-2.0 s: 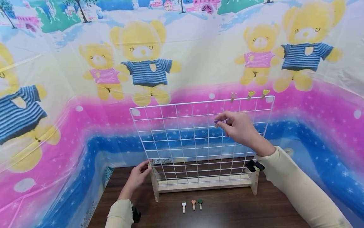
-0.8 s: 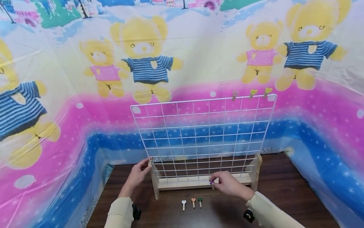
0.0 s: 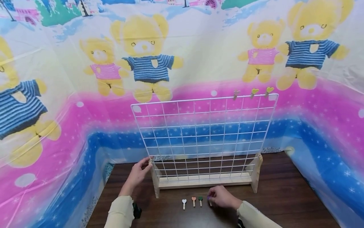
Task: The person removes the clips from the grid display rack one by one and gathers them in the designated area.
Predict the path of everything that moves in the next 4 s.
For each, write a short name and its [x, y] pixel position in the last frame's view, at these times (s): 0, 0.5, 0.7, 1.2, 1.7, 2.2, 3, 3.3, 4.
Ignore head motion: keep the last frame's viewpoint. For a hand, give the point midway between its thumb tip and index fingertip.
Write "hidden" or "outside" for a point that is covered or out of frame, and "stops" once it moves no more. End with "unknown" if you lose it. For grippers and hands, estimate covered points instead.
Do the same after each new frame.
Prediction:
right hand: [203, 194] [202, 195] [202, 194] [201, 194] [206, 186] [209, 175] [216, 147] [220, 134] [225, 99]

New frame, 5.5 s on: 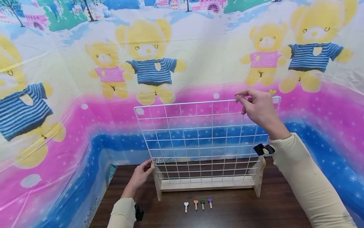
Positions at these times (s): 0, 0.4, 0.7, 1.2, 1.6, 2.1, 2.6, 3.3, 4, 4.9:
pink heart clip: [238, 98] [238, 98] [237, 98] [238, 98] [240, 91] [235, 109] [227, 139] [222, 171] [221, 199] [220, 204]
right hand: [229, 98] [230, 97] [229, 97] [229, 97] [232, 90] [227, 108] [220, 137] [214, 168] [214, 193] [213, 198]

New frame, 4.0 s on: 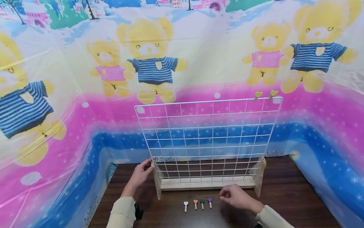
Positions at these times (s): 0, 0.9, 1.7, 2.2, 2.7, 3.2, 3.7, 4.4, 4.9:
right hand: [214, 193] [213, 197] [211, 196] [211, 195] [217, 187] [222, 180] [229, 165] [243, 131] [252, 102]

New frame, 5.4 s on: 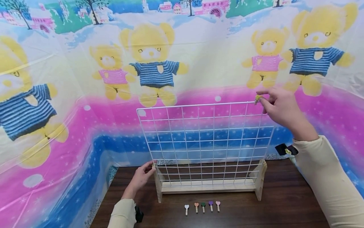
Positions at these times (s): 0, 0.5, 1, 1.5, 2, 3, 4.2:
yellow heart clip: [258, 99] [257, 100] [256, 98] [256, 105] [254, 123] [237, 173] [228, 201]
right hand: [249, 97] [247, 99] [248, 99] [248, 105] [245, 123] [230, 169] [221, 196]

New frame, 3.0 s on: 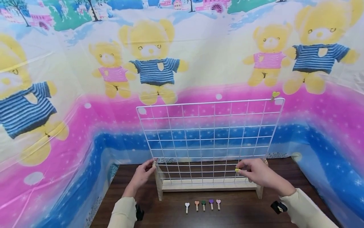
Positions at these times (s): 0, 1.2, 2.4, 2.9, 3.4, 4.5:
yellow heart clip: [238, 172] [228, 200] [225, 203] stops
right hand: [230, 168] [222, 194] [219, 197] [219, 197] [225, 183] [262, 134]

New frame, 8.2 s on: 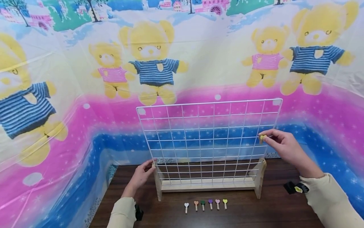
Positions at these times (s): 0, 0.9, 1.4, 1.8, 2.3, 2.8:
yellow heart clip: [262, 139] [247, 173] [240, 191] [236, 199] [233, 202] [233, 201]
right hand: [253, 136] [238, 169] [232, 186] [229, 193] [227, 196] [227, 196]

